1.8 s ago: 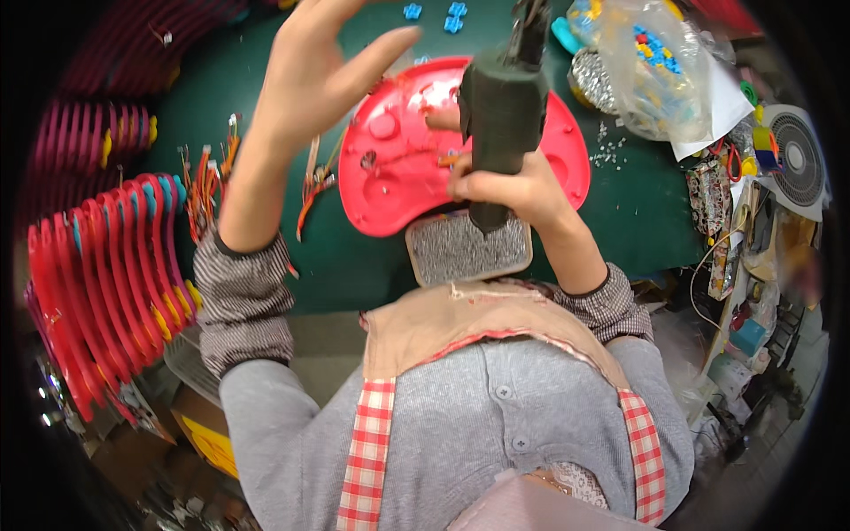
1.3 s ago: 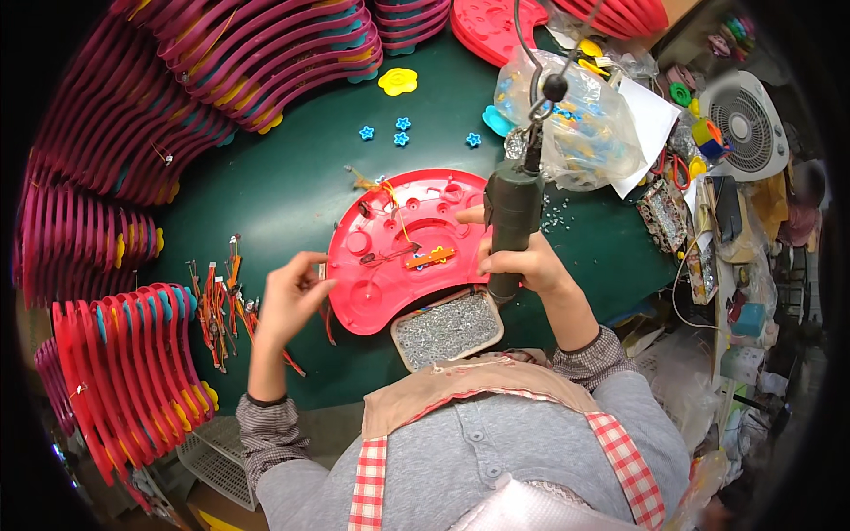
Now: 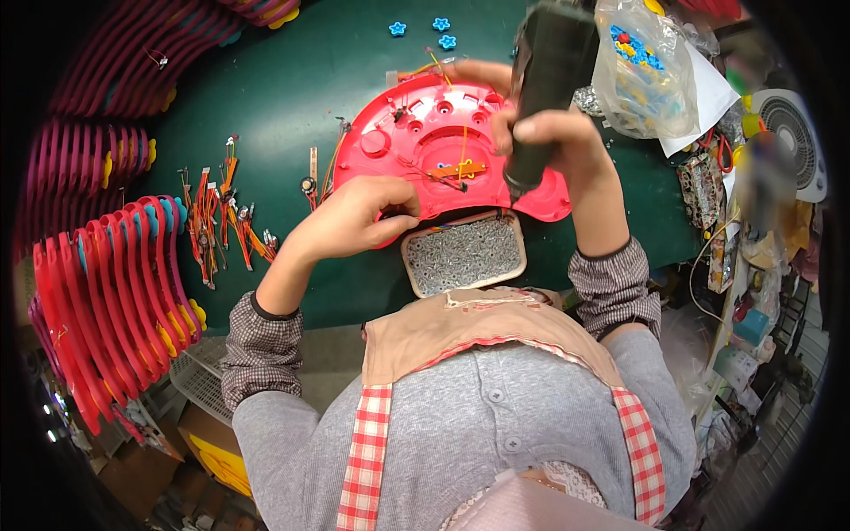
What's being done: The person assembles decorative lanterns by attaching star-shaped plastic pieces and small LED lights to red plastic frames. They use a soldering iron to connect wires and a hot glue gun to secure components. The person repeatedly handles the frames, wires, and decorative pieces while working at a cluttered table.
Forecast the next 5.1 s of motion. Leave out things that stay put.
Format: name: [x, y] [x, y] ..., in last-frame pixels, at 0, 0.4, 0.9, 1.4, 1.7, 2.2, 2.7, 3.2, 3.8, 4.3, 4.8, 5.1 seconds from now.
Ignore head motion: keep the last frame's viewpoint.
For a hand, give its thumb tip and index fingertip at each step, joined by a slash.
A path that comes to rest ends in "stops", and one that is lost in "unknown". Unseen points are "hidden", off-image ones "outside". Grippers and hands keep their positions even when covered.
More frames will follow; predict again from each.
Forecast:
dark green electric screwdriver: [547, 93] [472, 26] [641, 150] [689, 199] [703, 203] [691, 153] [680, 188] [685, 198] [688, 204] [665, 164] [629, 99] [694, 152]
red crescent plastic frame: [445, 143] [449, 143] [470, 164] stops
wired circuit strip with buzzer: [456, 169] [456, 169] [472, 162] [455, 169] [455, 170] [475, 175] [451, 108] [451, 108] [451, 108] [483, 186] [483, 190] [472, 191]
wired circuit strip with buzzer: [418, 77] [433, 43] [424, 42] stops
left hand: [409, 225]/[406, 217] [401, 209]/[414, 199] [478, 152]/[493, 138] [489, 108]/[491, 93] [484, 111]/[485, 97] [495, 123]/[490, 112] [549, 152]/[548, 142] [536, 165]/[530, 141] [535, 170]/[527, 153] [511, 154]/[509, 114] [503, 149]/[503, 126] [507, 110]/[513, 97]
right hand: [525, 131]/[467, 79] [431, 10]/outside [607, 207]/[564, 95] [670, 224]/[658, 159] [677, 171]/[704, 144] [653, 106]/[676, 94] [677, 176]/[708, 132] [683, 195]/[712, 146] [686, 196]/[717, 144] [625, 131]/[645, 92] [567, 89]/[573, 63] [670, 120]/[692, 94]

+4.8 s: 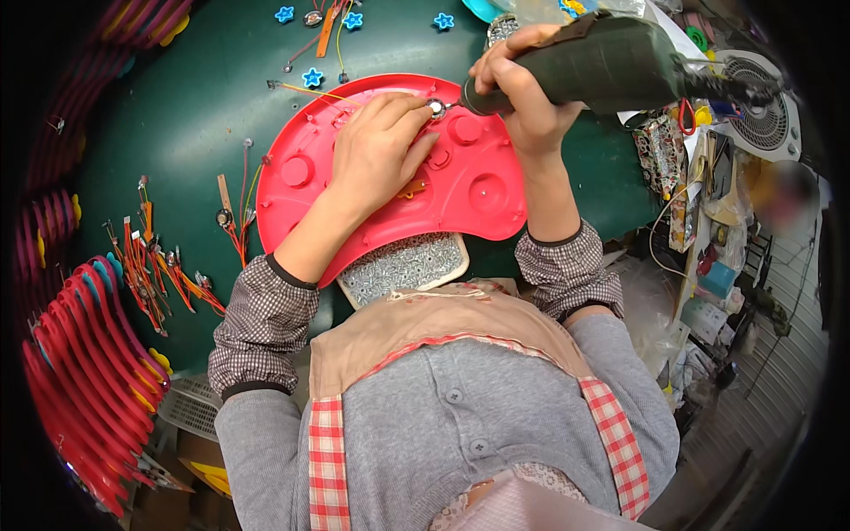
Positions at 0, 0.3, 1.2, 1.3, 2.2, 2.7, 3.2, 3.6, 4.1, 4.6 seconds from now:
dark green electric screwdriver: [584, 73] [668, 136] [666, 200] [662, 203] [584, 117] [581, 86] [702, 212] [669, 129] stops
wired circuit strip with buzzer: [412, 189] [400, 191] [400, 191] [400, 191] [400, 191] [400, 191] [393, 189] [392, 189] [405, 182] [414, 182]
left hand: [431, 138]/[428, 112] [431, 93]/[437, 77] [452, 126]/[451, 98] [444, 155]/[439, 129] [433, 142]/[410, 113] [375, 111]/[374, 85] [362, 131]/[354, 120] [351, 179]/[344, 171] [345, 170]/[340, 161] [352, 146]/[353, 140]
right hand: [505, 67]/[512, 35] [639, 102]/[668, 72] [609, 171]/[654, 135] [599, 176]/[646, 135] [511, 86]/[542, 46] [498, 67]/[527, 27] [631, 171]/[707, 176] [436, 142]/[419, 143] [406, 109]/[406, 96] [402, 122]/[394, 113]

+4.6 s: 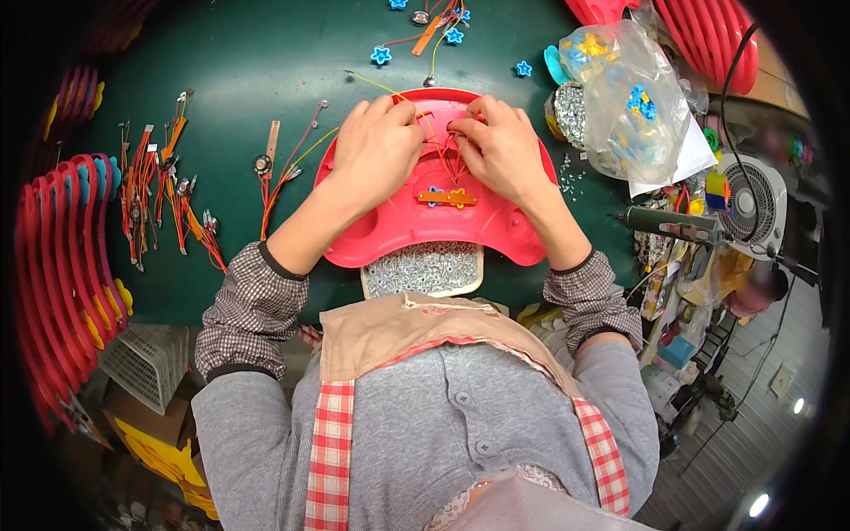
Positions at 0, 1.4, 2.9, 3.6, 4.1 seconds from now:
red crescent plastic frame: [441, 173] [441, 173] [219, 28] [242, 24] [245, 22]
wired circuit strip with buzzer: [446, 196] [438, 197] [221, 37] [240, 45] [236, 42]
wired circuit strip with buzzer: [268, 165] [268, 165] [268, 165] [256, 138] [308, 143]
left hand: [411, 144]/[413, 139] [397, 203]/[408, 179] [116, 99]/[118, 79] [147, 78]/[145, 61] [363, 95]/[369, 67]
right hand: [461, 139]/[458, 129] [497, 173]/[487, 152] [505, 123]/[499, 91] [320, 161]/[298, 131] outside

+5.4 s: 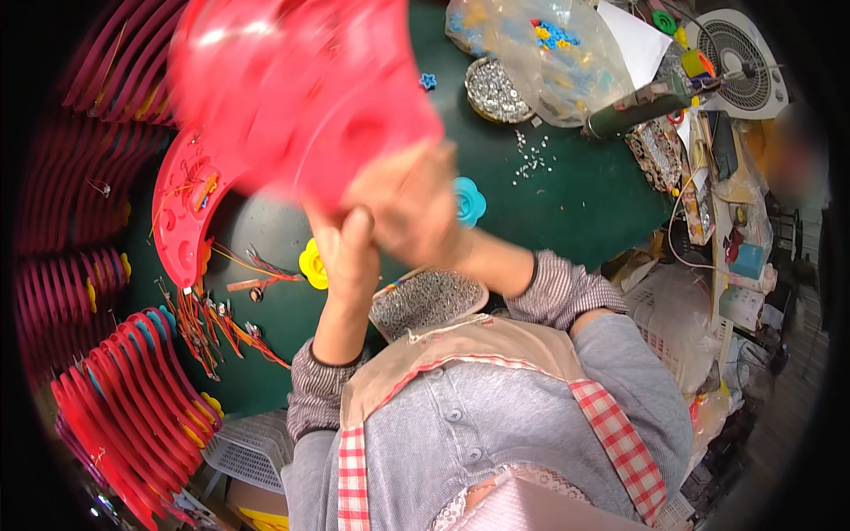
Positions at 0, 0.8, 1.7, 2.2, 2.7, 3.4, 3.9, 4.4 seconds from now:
red crescent plastic frame: [305, 93] [379, 186] [382, 193] stops
blue plastic star: [426, 82] [426, 82] [426, 82] [420, 77] [335, 177] [336, 228] [373, 219] [386, 231]
yellow plastic star: hidden hidden hidden hidden hidden hidden [402, 93] [412, 67]
left hand: [350, 209]/[325, 166] [290, 256]/[278, 236] [312, 257]/[287, 235] [285, 198]/[267, 169] [356, 178]/[363, 160] [341, 234]/[339, 218] [369, 227]/[366, 213] [380, 236]/[379, 226]
right hand: [371, 186]/[371, 170] [478, 199]/[486, 155] [487, 195]/[489, 154] [424, 84]/[422, 66] [555, 33]/[554, 30] [526, 29]/[532, 19] [394, 106]/[387, 87] [409, 75]/[404, 67]

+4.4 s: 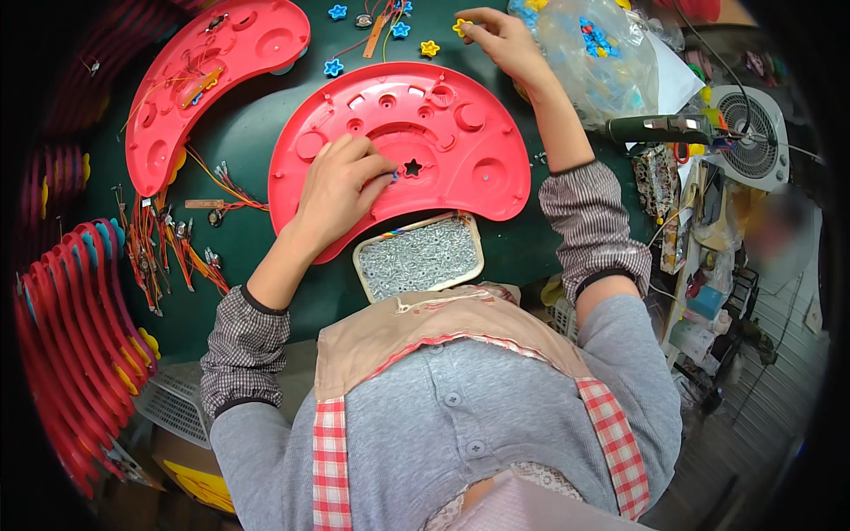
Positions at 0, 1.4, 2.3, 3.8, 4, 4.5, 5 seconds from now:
dark green electric screwdriver: [660, 129] [660, 129] [660, 129] [653, 163] [641, 182] [660, 229] [650, 232]
yellow plastic star: [461, 27] [413, 166] [413, 172] [418, 166] stops
yellow plastic star: [462, 28] [468, 52] stops
left hand: [385, 179]/[387, 168] [405, 279]/[402, 270] [383, 224]/[387, 211] [373, 173]/[370, 154] [399, 161]/[394, 141] [515, 191]/[511, 183] [491, 213]/[491, 199]
right hand: [459, 31]/[454, 23] [439, 257]/[436, 247] [426, 175]/[422, 167] [622, 151]/[638, 132] [608, 160]/[630, 141] [641, 211]/[670, 178] [619, 221]/[651, 182]

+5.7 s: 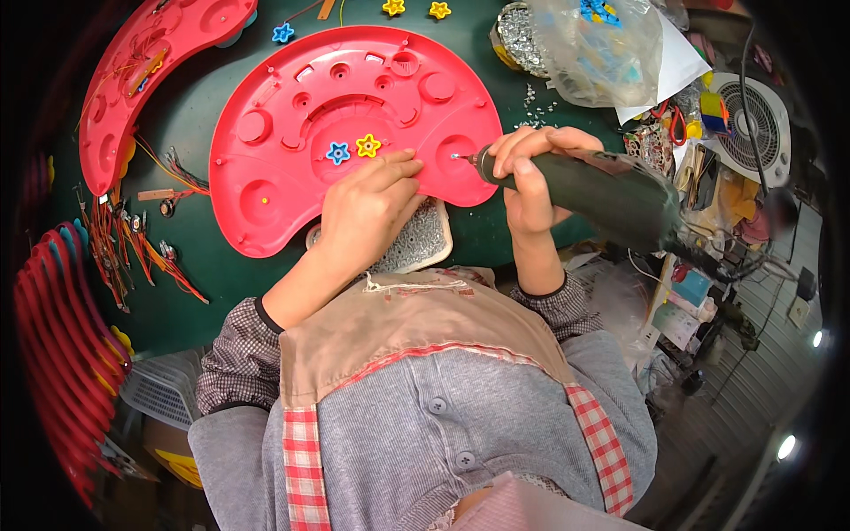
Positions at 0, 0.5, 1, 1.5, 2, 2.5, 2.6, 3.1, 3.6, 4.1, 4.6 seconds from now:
dark green electric screwdriver: [584, 190] [586, 167] [643, 180] [674, 237] [591, 323] [269, 344] [239, 326] [212, 233] [221, 270] [197, 465] [370, 322]
wired circuit strip with buzzer: [166, 196] [166, 196] [166, 196] [166, 196] [166, 196] [166, 196] [166, 196] [166, 196] [166, 196] [166, 196] [187, 205]
left hand: [415, 196]/[413, 182] [416, 196]/[409, 184] [421, 178]/[419, 165] [514, 155]/[518, 139] [435, 194]/[422, 179] [376, 258]/[370, 248] [376, 254]/[371, 247] [376, 269]/[369, 263] [297, 236]/[284, 234] [318, 246]/[301, 237] [162, 216]/[159, 209]
right hand: [518, 160]/[558, 129] [517, 139]/[544, 105] [591, 136]/[621, 119] [648, 203]/[695, 172] [581, 234]/[637, 167] [366, 191]/[397, 103] [316, 193]/[325, 113] [261, 185]/[248, 138] [271, 198]/[254, 126] [359, 290]/[356, 188] [456, 190]/[490, 95]

